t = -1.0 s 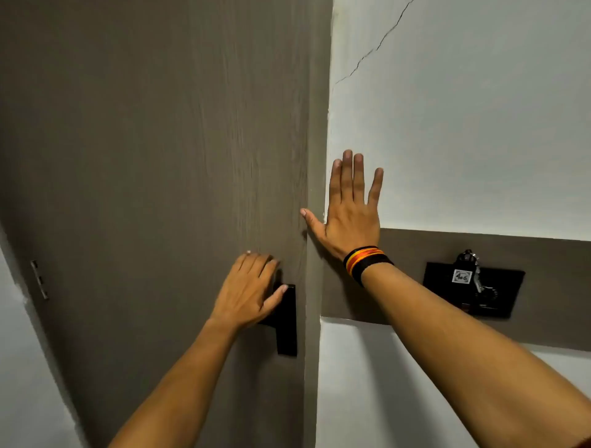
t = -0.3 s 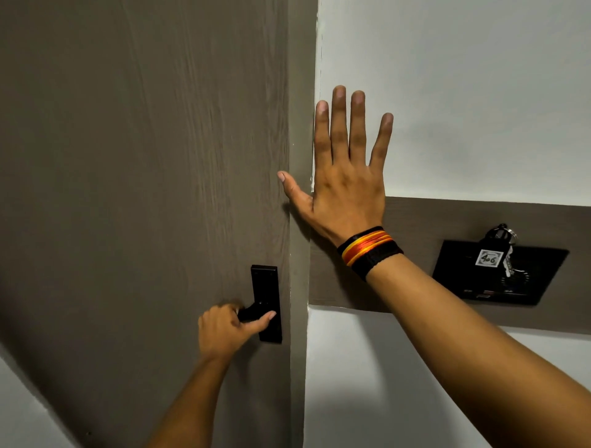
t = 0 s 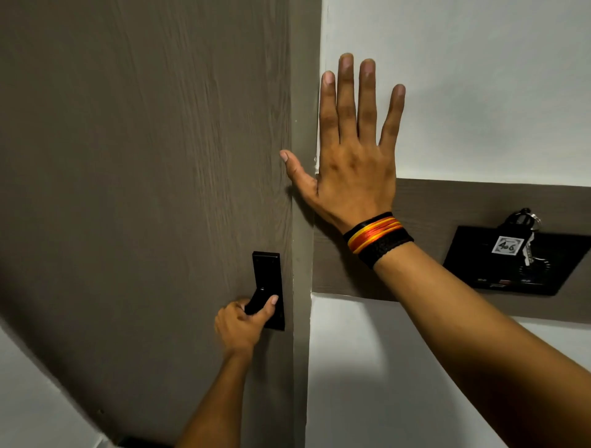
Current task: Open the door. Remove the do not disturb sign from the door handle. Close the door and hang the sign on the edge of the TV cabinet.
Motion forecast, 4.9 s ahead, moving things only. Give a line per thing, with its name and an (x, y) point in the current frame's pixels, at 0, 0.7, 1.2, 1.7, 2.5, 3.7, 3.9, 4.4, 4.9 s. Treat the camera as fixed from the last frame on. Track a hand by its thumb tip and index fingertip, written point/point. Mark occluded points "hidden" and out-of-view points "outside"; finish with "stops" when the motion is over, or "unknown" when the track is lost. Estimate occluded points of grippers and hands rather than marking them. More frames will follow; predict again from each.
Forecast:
brown wooden door with black lever handle: (166, 189) (108, 203) (23, 216) outside outside outside (27, 188) (85, 174) (109, 177)
white do not disturb sign: hidden hidden outside outside outside (348, 320) (379, 329) (388, 302) (369, 296)
left hand: (280, 300)/(253, 326) (252, 344)/(215, 373) outside outside outside outside/(135, 425) (236, 384)/(175, 381) (271, 308)/(243, 332) (274, 292)/(251, 308)
right hand: (286, 144)/(337, 72) (330, 291)/(326, 256) (233, 440)/(225, 415) outside outside/(56, 427) (347, 256)/(391, 249) (377, 261)/(418, 250) (386, 249)/(423, 239) (364, 246)/(397, 236)

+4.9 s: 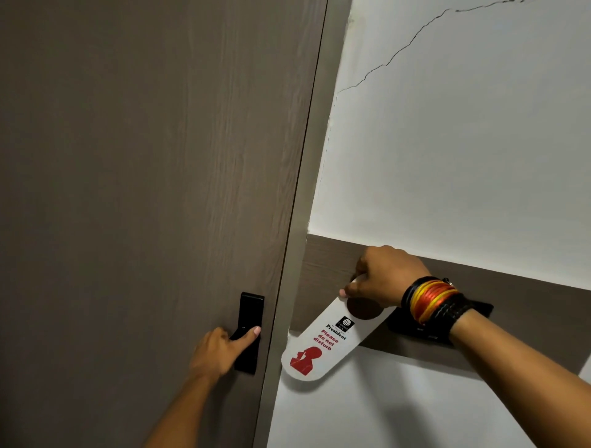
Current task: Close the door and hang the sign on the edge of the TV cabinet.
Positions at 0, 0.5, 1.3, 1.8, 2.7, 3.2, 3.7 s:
brown wooden door with black lever handle: (148, 212) (151, 215) (137, 206) (137, 206) hidden hidden hidden
white do not disturb sign: (337, 333) (324, 333) (316, 362) (355, 374) outside outside outside
left hand: (257, 327)/(231, 342) (259, 325)/(229, 346) (298, 342)/(306, 346) (329, 352)/(333, 357) outside outside outside
right hand: (337, 291)/(362, 287) (324, 290)/(347, 287) (315, 314)/(340, 309) (403, 358)/(413, 342) outside outside outside

